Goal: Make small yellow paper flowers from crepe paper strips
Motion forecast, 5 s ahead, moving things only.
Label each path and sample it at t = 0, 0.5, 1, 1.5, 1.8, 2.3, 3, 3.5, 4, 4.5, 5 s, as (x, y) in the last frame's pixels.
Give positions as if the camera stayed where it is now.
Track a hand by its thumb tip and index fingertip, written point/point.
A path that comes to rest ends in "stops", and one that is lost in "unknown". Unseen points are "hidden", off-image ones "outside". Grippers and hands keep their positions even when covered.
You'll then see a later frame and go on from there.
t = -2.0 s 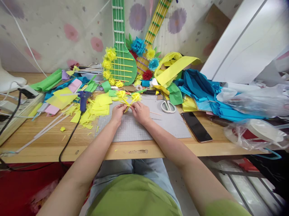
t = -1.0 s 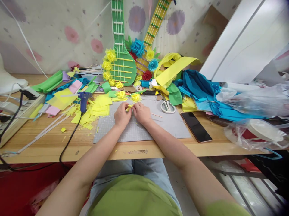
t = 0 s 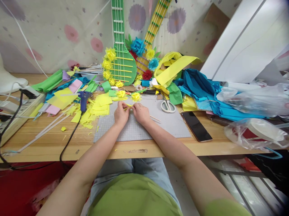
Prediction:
thin wooden skewer: (151, 116) (150, 118) (150, 116) (150, 114) (150, 114) (150, 114) (149, 118) (149, 118) (150, 118) (149, 118) (157, 115)
left hand: (129, 108)/(126, 105) (129, 108)/(125, 105) (127, 105)/(121, 105) (126, 108)/(121, 105) (126, 107)/(120, 106) (128, 107)/(122, 104) (129, 109)/(123, 102) (128, 109)/(123, 101) (128, 110)/(123, 101) (126, 108)/(122, 101) (121, 106)/(117, 100)

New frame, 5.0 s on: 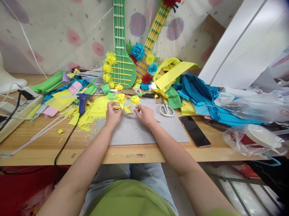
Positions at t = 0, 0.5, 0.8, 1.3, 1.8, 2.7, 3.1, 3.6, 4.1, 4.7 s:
yellow paper petal cutout: (123, 107) (127, 109) (132, 109) (131, 109) (131, 109) (132, 108) (132, 108) (133, 109) stops
left hand: (120, 109)/(116, 103) (124, 110)/(119, 102) (132, 115)/(131, 105) (129, 113)/(127, 104) (130, 115)/(127, 105) (128, 113)/(129, 104) (129, 113)/(130, 104) (129, 113)/(130, 104) (129, 112)/(128, 103) (129, 114)/(132, 103)
right hand: (135, 111)/(136, 109) (133, 113)/(133, 113) (135, 111)/(135, 108) (136, 112)/(134, 110) (132, 114)/(132, 112) (134, 113)/(133, 114) (134, 113)/(133, 114) (135, 113)/(134, 114) (134, 112)/(134, 110) (135, 112)/(134, 113)

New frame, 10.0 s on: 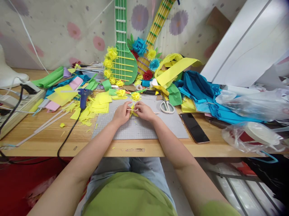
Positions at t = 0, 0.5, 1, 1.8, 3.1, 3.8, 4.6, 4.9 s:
yellow paper petal cutout: (133, 111) (133, 109) (132, 109) (132, 109) (131, 109) (132, 108) (131, 106) (130, 106)
right hand: (135, 111)/(134, 112) (137, 107)/(136, 108) (134, 109)/(137, 110) (135, 109)/(135, 110) (133, 110)/(132, 110) (134, 110)/(133, 111) (134, 107)/(134, 108) (133, 106)/(133, 107)

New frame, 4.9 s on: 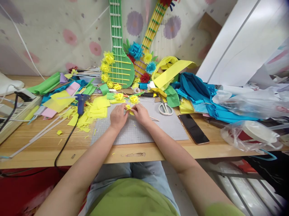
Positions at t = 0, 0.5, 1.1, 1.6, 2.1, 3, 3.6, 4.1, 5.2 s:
yellow paper petal cutout: (129, 109) (125, 108) stops
thin wooden skewer: (151, 118) (148, 114) (147, 117) (146, 123) (147, 123) (145, 118) stops
left hand: (128, 110)/(127, 105) (125, 110)/(124, 106) (125, 110)/(123, 106) (124, 111)/(122, 105) (125, 111)/(120, 106) (123, 112)/(116, 106) (121, 109)/(116, 106) (122, 109)/(116, 107) (125, 110)/(116, 105)
right hand: (132, 109)/(131, 111) (128, 107)/(128, 108) (129, 108)/(128, 109) (128, 109)/(127, 110) (128, 110)/(126, 111) (126, 110)/(126, 110) (124, 112)/(125, 111) (125, 111)/(125, 112) (127, 109)/(125, 109)

